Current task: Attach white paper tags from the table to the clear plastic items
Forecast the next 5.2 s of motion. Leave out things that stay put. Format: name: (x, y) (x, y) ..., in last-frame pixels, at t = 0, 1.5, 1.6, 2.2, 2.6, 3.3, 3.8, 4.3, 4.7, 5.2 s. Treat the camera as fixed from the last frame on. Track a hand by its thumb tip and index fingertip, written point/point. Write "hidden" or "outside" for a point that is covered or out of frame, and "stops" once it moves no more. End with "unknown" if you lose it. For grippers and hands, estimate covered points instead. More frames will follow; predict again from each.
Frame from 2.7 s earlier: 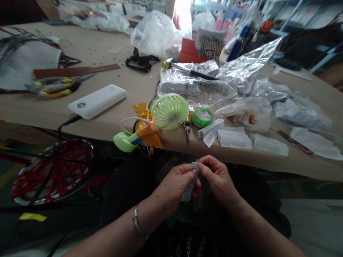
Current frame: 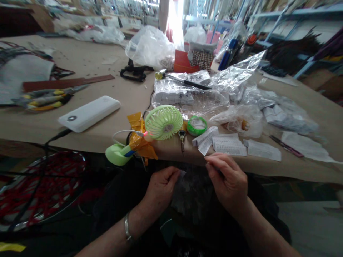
left hand: (180, 173)/(184, 178) (207, 181)/(208, 183) (208, 181)/(210, 184) (213, 184)/(214, 184) (209, 185)/(211, 187) (208, 185)/(211, 188) (204, 185)/(203, 185) (203, 183)/(203, 184) (206, 185)/(209, 192) (205, 184)/(207, 193)
right hand: (206, 167)/(201, 159) (228, 159)/(224, 155) (229, 160)/(226, 158) (206, 202)/(201, 206) (244, 171)/(250, 156) (263, 169)/(262, 167) (200, 206)/(196, 210) (201, 209)/(196, 206) (206, 187)/(200, 173) (202, 187)/(196, 174)

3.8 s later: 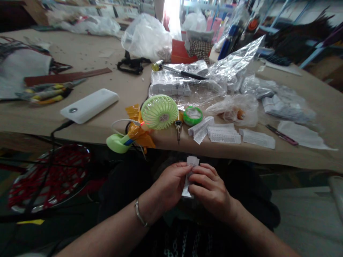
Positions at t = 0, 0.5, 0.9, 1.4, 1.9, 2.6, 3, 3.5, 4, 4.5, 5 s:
white paper tags: (189, 177) (189, 178) (192, 183) (190, 181) (189, 180) (187, 179) (183, 162) (178, 152) (177, 149) (177, 147) (177, 150)
left hand: (198, 169)/(196, 170) (197, 168)/(197, 169) (199, 169)/(202, 176) (199, 169)/(201, 177) (196, 168)/(201, 174) (195, 168)/(197, 175) (187, 165)/(189, 171) (176, 151)/(179, 156) (175, 147)/(177, 154) (175, 145)/(176, 152) (175, 148)/(177, 154)
right hand: (194, 188)/(190, 192) (195, 191)/(190, 188) (200, 172)/(195, 160) (196, 172)/(191, 160) (197, 172)/(193, 159) (195, 163)/(196, 166) (186, 160)/(188, 163) (179, 151)/(180, 153) (179, 146)/(179, 149) (180, 144)/(180, 145) (180, 147)/(179, 149)

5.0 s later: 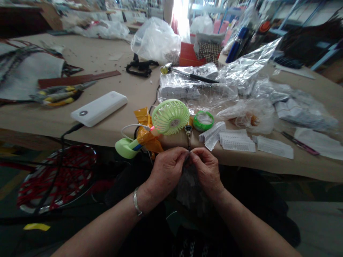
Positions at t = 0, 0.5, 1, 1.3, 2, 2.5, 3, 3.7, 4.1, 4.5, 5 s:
white paper tags: (188, 157) (188, 158) (188, 166) hidden hidden hidden hidden hidden hidden hidden hidden
white paper tags: hidden hidden hidden hidden hidden (210, 146) (211, 142) (219, 144) (212, 182) (205, 192) (209, 202)
left hand: (185, 155)/(188, 161) (185, 156)/(188, 162) (185, 167)/(190, 172) (186, 180)/(193, 173) (197, 187)/(203, 188) (212, 175)/(215, 179) (212, 173)/(212, 177) (213, 172)/(218, 177) (216, 175)/(221, 176) (213, 182)/(214, 180) (214, 189)/(217, 191)
right hand: (191, 154)/(190, 156) (191, 156)/(190, 158) (205, 167)/(201, 164) (213, 142)/(210, 132) (212, 157)/(209, 146) (216, 154)/(211, 155) (215, 149)/(213, 151) (223, 156)/(219, 156) (223, 201)/(215, 201) (232, 156)/(231, 144) (237, 152)/(232, 150)

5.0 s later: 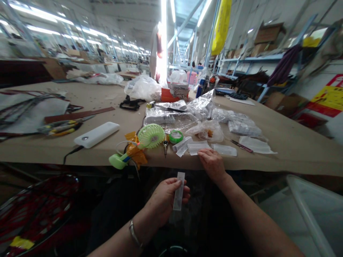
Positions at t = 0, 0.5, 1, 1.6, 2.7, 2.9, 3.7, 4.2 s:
white paper tags: (179, 191) (179, 186) (184, 178) (182, 177) (185, 183) (184, 177) (178, 182) (179, 187)
left hand: (183, 181)/(185, 182) (183, 177)/(185, 178) (188, 170)/(191, 169) (187, 168)/(189, 169) (189, 174)/(191, 177) (189, 170)/(191, 172) (184, 173)/(185, 176) (185, 176)/(188, 183)
right hand: (199, 155)/(197, 155) (199, 154)/(197, 153) (188, 174)/(184, 177) (186, 182)/(181, 185) (221, 157)/(217, 153) (192, 176)/(188, 174) (186, 188)/(180, 182) (182, 173)/(184, 177)

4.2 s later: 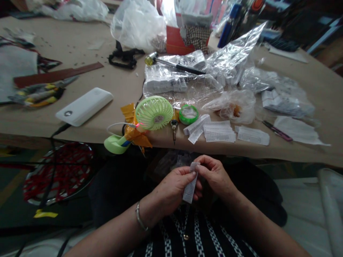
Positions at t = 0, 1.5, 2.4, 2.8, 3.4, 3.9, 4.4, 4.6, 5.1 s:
white paper tags: (190, 183) (184, 181) (179, 177) (176, 160) (172, 150) (173, 148) (174, 153) (173, 156) (174, 158)
left hand: (198, 172)/(201, 178) (193, 171)/(194, 179) (187, 168)/(188, 178) (180, 163)/(182, 170) (170, 147)/(174, 152) (171, 144)/(174, 151) (171, 151)/(176, 155) (171, 154)/(175, 157) (172, 155)/(176, 158)
right hand: (195, 166)/(196, 169) (191, 171)/(186, 159) (185, 163)/(186, 164) (179, 157)/(181, 162) (175, 147)/(175, 150) (176, 145)/(175, 147) (178, 151)/(177, 153) (187, 157)/(186, 157) (177, 155)/(178, 157)

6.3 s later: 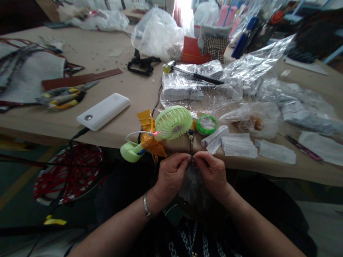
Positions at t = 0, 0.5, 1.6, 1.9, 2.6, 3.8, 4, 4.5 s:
white paper tags: (191, 161) (192, 169) hidden hidden hidden hidden hidden hidden
white paper tags: hidden hidden (218, 158) (213, 175) (214, 180) (216, 185) (216, 185) (212, 186)
left hand: (188, 160)/(192, 161) (188, 170)/(192, 169) (212, 160)/(219, 167) (221, 165)/(221, 167) (222, 169)/(224, 171) (222, 174)/(223, 177) (221, 174)/(222, 178) (226, 178)/(224, 177)
right hand: (197, 160)/(194, 161) (214, 167)/(210, 161) (222, 167)/(218, 168) (225, 179)/(220, 174) (233, 169)/(229, 169) (273, 167)/(269, 157) (282, 165)/(277, 158) (220, 186)/(213, 186)

